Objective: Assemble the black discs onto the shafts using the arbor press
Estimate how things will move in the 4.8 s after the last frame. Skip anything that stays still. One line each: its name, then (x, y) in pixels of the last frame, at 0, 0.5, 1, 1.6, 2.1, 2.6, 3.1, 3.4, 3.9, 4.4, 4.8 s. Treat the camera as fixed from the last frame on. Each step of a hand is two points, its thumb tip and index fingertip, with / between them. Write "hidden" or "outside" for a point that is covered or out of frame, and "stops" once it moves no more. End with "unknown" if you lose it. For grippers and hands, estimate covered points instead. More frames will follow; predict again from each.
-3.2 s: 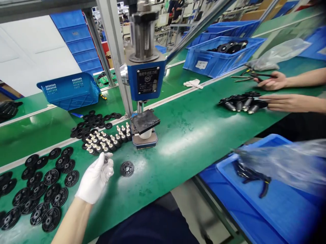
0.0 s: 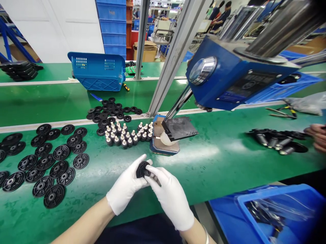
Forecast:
large black disc: (143, 170) (141, 169) (144, 172) (147, 177) (140, 165) (138, 162) (141, 169) (143, 171) (134, 165) (122, 165) (101, 157)
left hand: (152, 179)/(146, 155) (148, 172)/(145, 155) (149, 178)/(148, 157) (150, 183)/(152, 168) (145, 166)/(144, 157) (136, 157)/(141, 151) (150, 175)/(147, 160) (149, 174)/(147, 164) (131, 158)/(135, 154) (120, 160)/(121, 154) (93, 141)/(98, 133)
right hand: (149, 175)/(145, 169) (148, 181)/(143, 166) (151, 185)/(145, 171) (157, 180)/(155, 165) (149, 179)/(147, 159) (144, 169)/(145, 157) (141, 171)/(142, 170) (145, 172)/(148, 177) (142, 162)/(136, 164) (135, 157)/(134, 158) (106, 140)/(107, 135)

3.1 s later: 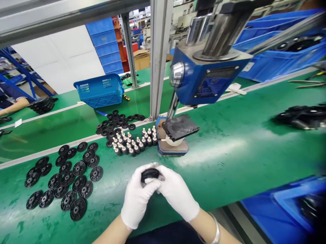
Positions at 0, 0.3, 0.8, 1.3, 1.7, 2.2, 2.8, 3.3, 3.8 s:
large black disc: (150, 175) (153, 177) (144, 173) (132, 174) (113, 169) (113, 169) (114, 167) (125, 180) (113, 177)
black shaft with white tip: hidden hidden hidden hidden hidden hidden (143, 169) (142, 170) (148, 178)
left hand: (157, 179)/(152, 165) (157, 178)/(154, 169) (137, 165)/(141, 161) (128, 169)/(129, 162) (102, 155)/(106, 147) (117, 141)/(123, 137) (116, 173)/(113, 161) (130, 186)/(127, 178) (101, 170)/(113, 165)
right hand: (149, 177)/(150, 176) (154, 178)/(157, 182) (148, 168)/(144, 171) (142, 164)/(142, 165) (113, 152)/(114, 147) (115, 161)/(120, 163) (138, 172)/(142, 173) (136, 173)/(136, 158) (137, 183)/(141, 173)

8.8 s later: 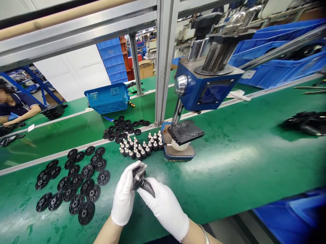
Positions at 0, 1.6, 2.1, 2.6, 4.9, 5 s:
large black disc: (139, 180) (156, 207) (156, 207) (157, 203) (189, 132) (189, 133)
black shaft with white tip: (146, 186) (155, 205) (155, 205) (155, 201) hidden hidden
small black disc: (137, 174) (155, 205) (155, 204) (155, 200) hidden hidden
press lever with red knob: (285, 49) (285, 49) (285, 49) (285, 49) hidden outside
left hand: (129, 171)/(137, 164) (167, 217)/(165, 195) (168, 214)/(164, 198) (163, 205)/(159, 191) (201, 138)/(193, 132) (200, 138)/(193, 131)

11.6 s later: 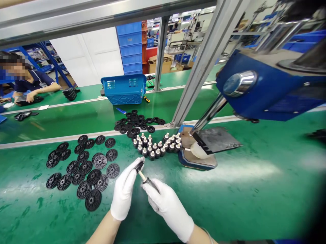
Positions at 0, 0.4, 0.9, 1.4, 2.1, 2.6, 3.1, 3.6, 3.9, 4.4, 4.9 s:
black shaft with white tip: (149, 184) (152, 187) (154, 192) (153, 191) (155, 190) (158, 177) (160, 166) (164, 171) (163, 181) (165, 189) (158, 184)
large black disc: (139, 166) (143, 168) (137, 169) (147, 174) (151, 185) (148, 168) (159, 167) (160, 170) (154, 177) (155, 182) (148, 177)
small black disc: hidden hidden hidden hidden hidden hidden (136, 131) (124, 142) (134, 162) (141, 166) (143, 167)
left hand: (135, 171)/(138, 160) (137, 172)/(141, 163) (130, 167)/(139, 158) (145, 176)/(151, 166) (158, 206)/(160, 177) (154, 179)/(156, 172) (137, 134)/(136, 126) (120, 136)/(126, 131) (130, 152)/(134, 147) (135, 159)/(144, 154) (138, 162)/(143, 155)
right hand: (143, 183)/(147, 193) (147, 189)/(149, 190) (148, 194)/(149, 186) (149, 191)/(150, 185) (146, 192)/(148, 197) (144, 175)/(144, 176) (153, 172)/(154, 176) (156, 172)/(158, 176) (156, 184)/(155, 182) (158, 191)/(157, 186) (152, 186)/(153, 180)

